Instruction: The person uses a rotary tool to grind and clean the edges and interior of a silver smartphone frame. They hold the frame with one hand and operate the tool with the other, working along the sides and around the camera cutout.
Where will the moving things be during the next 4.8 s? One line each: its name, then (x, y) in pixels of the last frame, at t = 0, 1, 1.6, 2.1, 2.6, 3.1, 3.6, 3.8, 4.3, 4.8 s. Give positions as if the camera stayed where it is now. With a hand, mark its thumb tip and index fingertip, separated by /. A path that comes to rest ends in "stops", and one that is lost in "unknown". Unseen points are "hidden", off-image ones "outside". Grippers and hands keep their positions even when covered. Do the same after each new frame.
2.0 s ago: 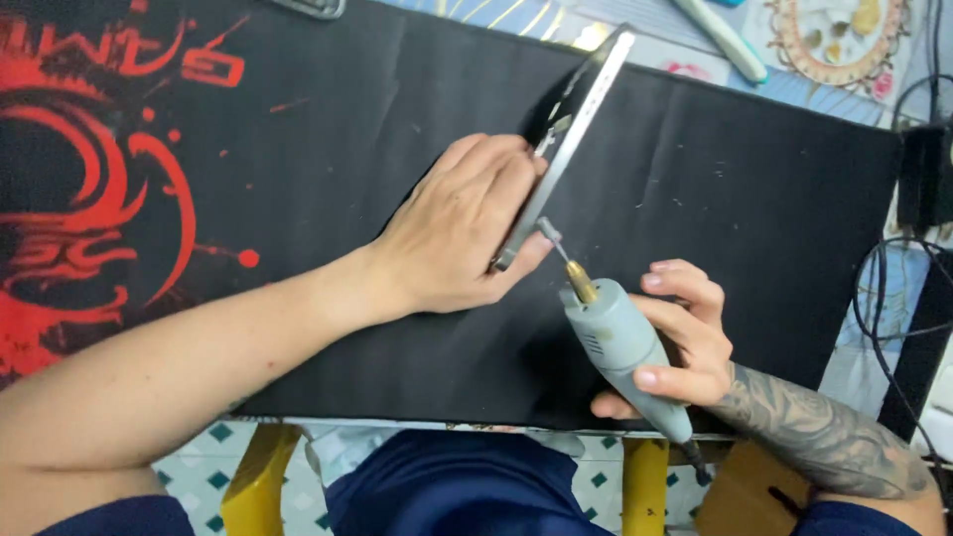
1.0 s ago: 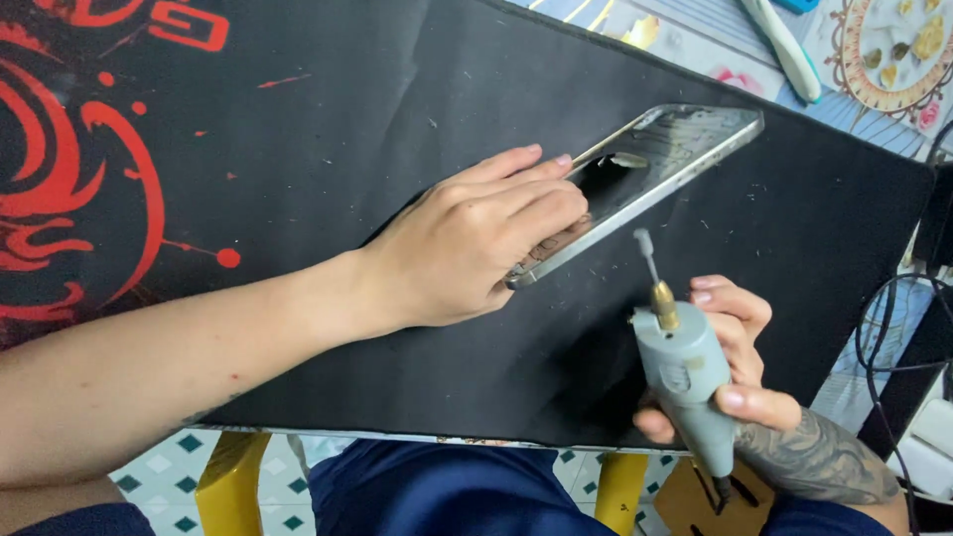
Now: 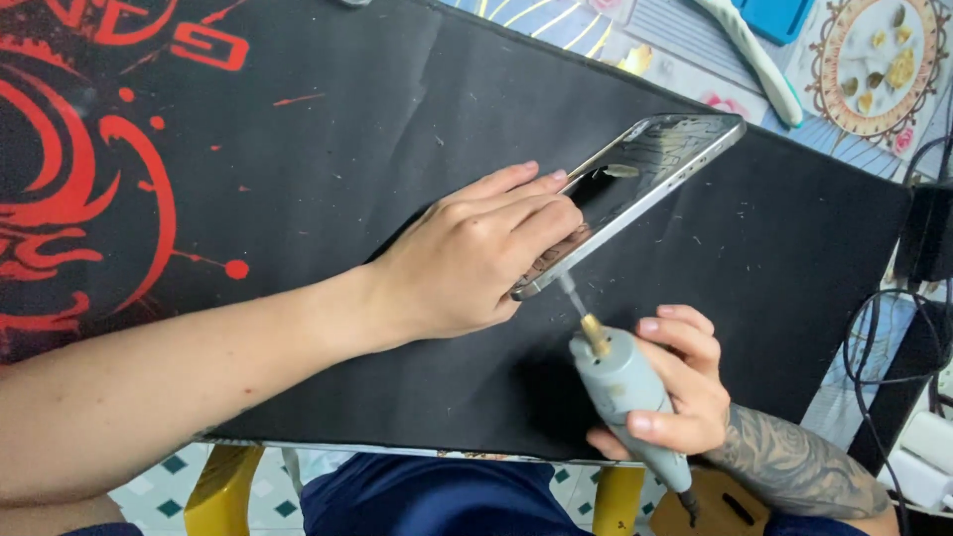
silver smartphone frame: (628, 194) (624, 186) (623, 186) (585, 161) (683, 337) (611, 234) (601, 228) (600, 234) (590, 240) (596, 243)
grey rotary tool: (627, 395) (623, 381) (611, 387) (711, 380) (752, 394) (812, 396) (716, 375) (726, 376) (706, 363) (731, 365)
left hand: (520, 258)/(568, 234) (517, 251)/(564, 228) (524, 257)/(567, 226) (607, 296)/(590, 188) (663, 402)/(663, 360) (559, 294)/(498, 323) (558, 289)/(588, 234) (559, 286)/(593, 248) (548, 295)/(588, 257) (554, 301)/(592, 264)
right hand: (605, 447)/(642, 409) (583, 423)/(624, 397) (572, 432)/(609, 413) (651, 427)/(724, 408) (685, 382)/(759, 412) (723, 397)/(827, 414) (657, 456)/(717, 396) (684, 471)/(726, 393) (665, 407)/(702, 385) (699, 423)/(719, 382)

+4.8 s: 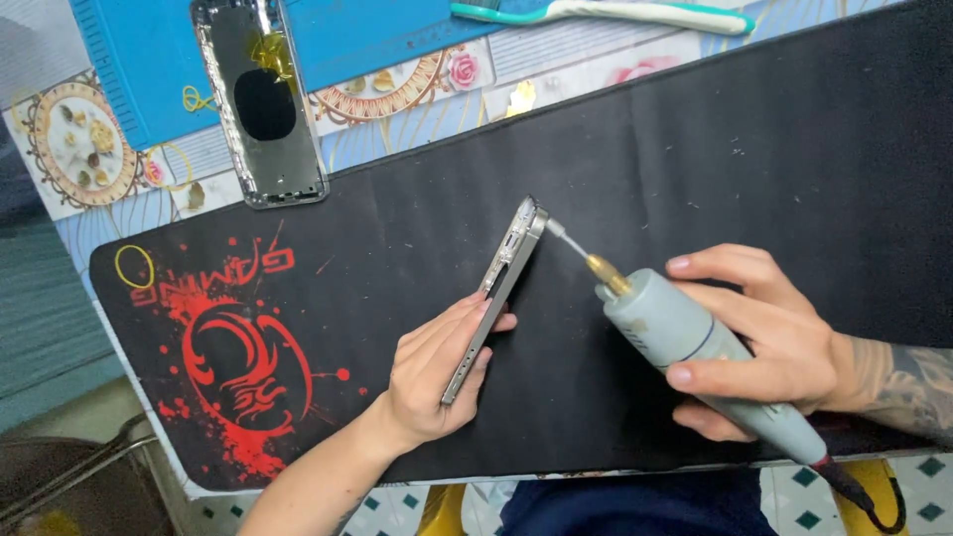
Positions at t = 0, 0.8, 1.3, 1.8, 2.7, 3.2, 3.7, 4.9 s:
silver smartphone frame: (497, 290) (496, 290) (486, 287) (479, 294) (463, 298) (464, 300) (462, 298) (464, 285)
grey rotary tool: (697, 351) (662, 362) (713, 361) (664, 351) (644, 354) (636, 363) (660, 338) (652, 337)
left hand: (481, 349)/(490, 313) (482, 346)/(486, 310) (474, 342)/(476, 311) (471, 345)/(465, 313) (456, 346)/(448, 310) (456, 346)/(449, 312) (456, 345)/(447, 311) (454, 340)/(449, 302)
right hand: (682, 421)/(672, 376) (632, 398)/(625, 386) (703, 444)/(727, 357) (702, 434)/(679, 399) (674, 423)/(658, 392) (664, 431)/(639, 399) (691, 414)/(676, 376) (683, 406)/(664, 377)

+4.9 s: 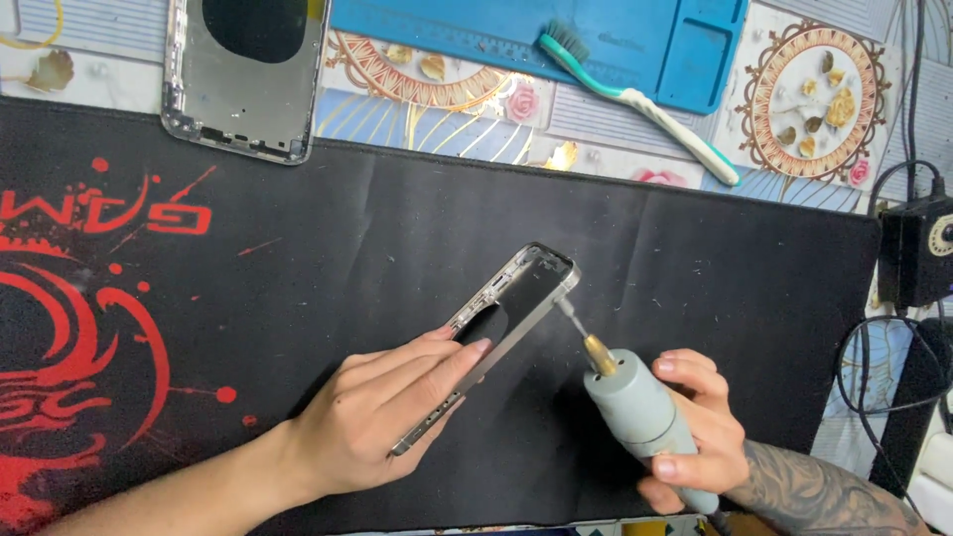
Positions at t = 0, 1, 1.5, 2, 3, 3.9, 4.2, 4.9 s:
right hand: (662, 489)/(663, 463) (660, 489)/(665, 463) (655, 486)/(659, 461) (658, 488)/(664, 462) (666, 490)/(669, 459) (660, 489)/(664, 459) (657, 492)/(661, 462) (648, 498)/(646, 473)

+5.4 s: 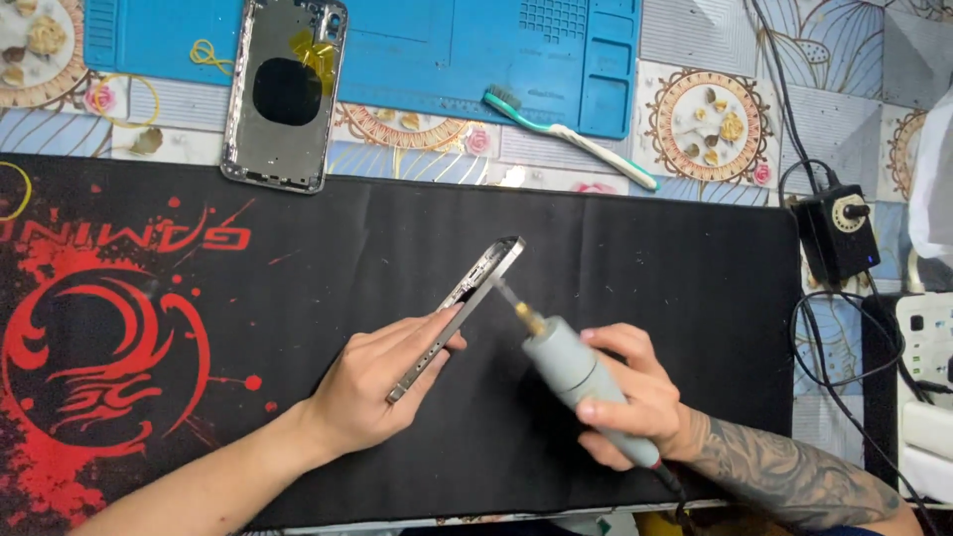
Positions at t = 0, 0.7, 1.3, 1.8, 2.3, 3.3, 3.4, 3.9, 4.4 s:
grey rotary tool: (584, 383) (581, 385) (605, 364) (609, 363) (606, 361) (556, 419) (560, 411) (575, 386) (582, 399)
right hand: (593, 438)/(585, 407) (593, 445)/(585, 408) (602, 425)/(611, 385) (611, 417)/(612, 382) (613, 415)/(619, 381) (570, 479)/(561, 446) (574, 470)/(567, 440) (585, 443)/(590, 409) (592, 455)/(597, 425)

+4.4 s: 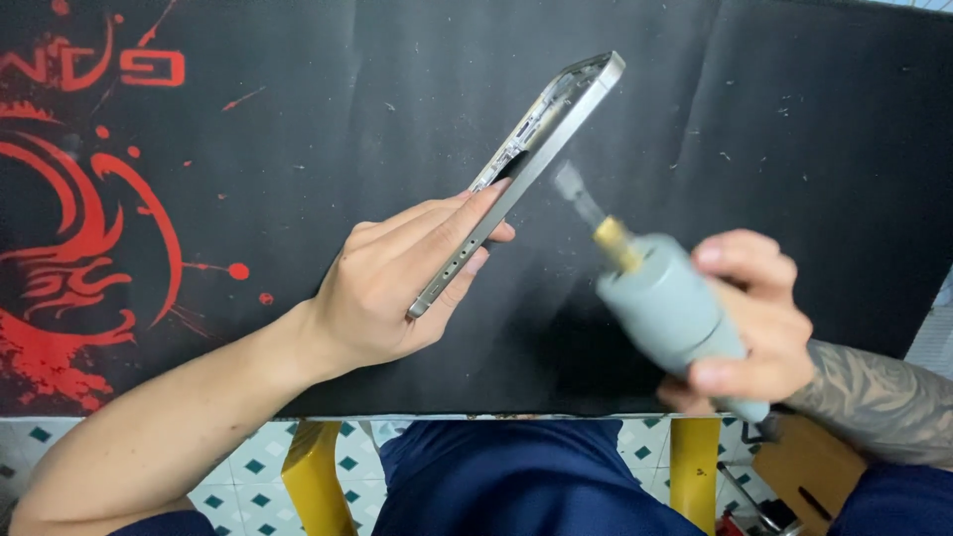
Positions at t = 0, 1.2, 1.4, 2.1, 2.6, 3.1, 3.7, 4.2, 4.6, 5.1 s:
grey rotary tool: (676, 320) (628, 352) (670, 300) (652, 321) (633, 350) (641, 348) (674, 304) (678, 300) (667, 308) (636, 349)
right hand: (678, 391)/(700, 362) (623, 401)/(633, 391) (658, 369)/(677, 347) (647, 385)/(660, 367) (638, 408)/(629, 378) (634, 401)/(630, 383) (659, 377)/(668, 350) (662, 364)/(676, 345) (653, 377)/(661, 354) (631, 400)/(636, 387)

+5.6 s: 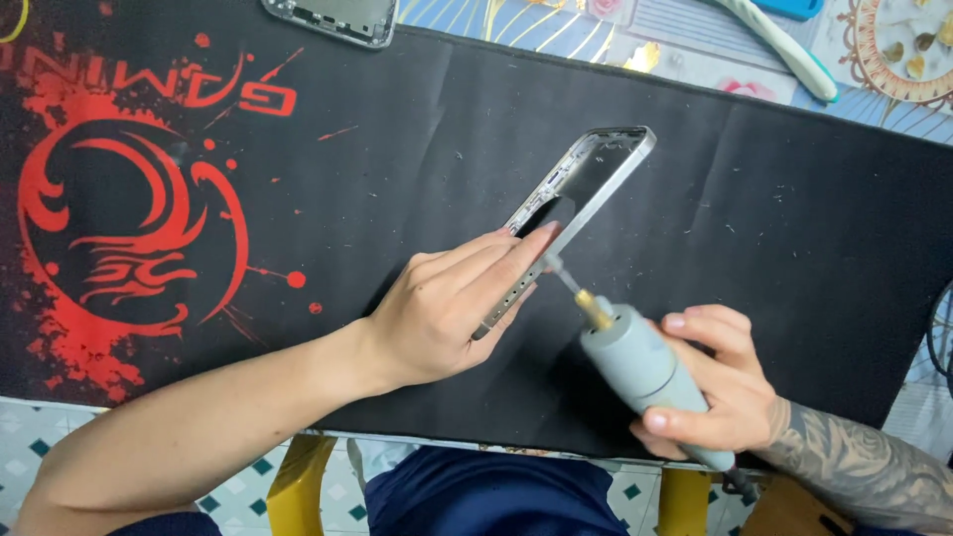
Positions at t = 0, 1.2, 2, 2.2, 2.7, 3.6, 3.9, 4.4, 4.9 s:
grey rotary tool: (651, 380) (649, 379) (652, 379) (647, 380) (648, 379) (667, 392) (672, 387) (668, 379) (677, 362)
right hand: (639, 428)/(647, 414) (628, 425)/(643, 414) (632, 427)/(645, 416) (628, 428)/(642, 418) (630, 428)/(642, 417) (694, 452)/(692, 414) (707, 449)/(704, 407) (708, 440)/(705, 401) (721, 427)/(716, 378)

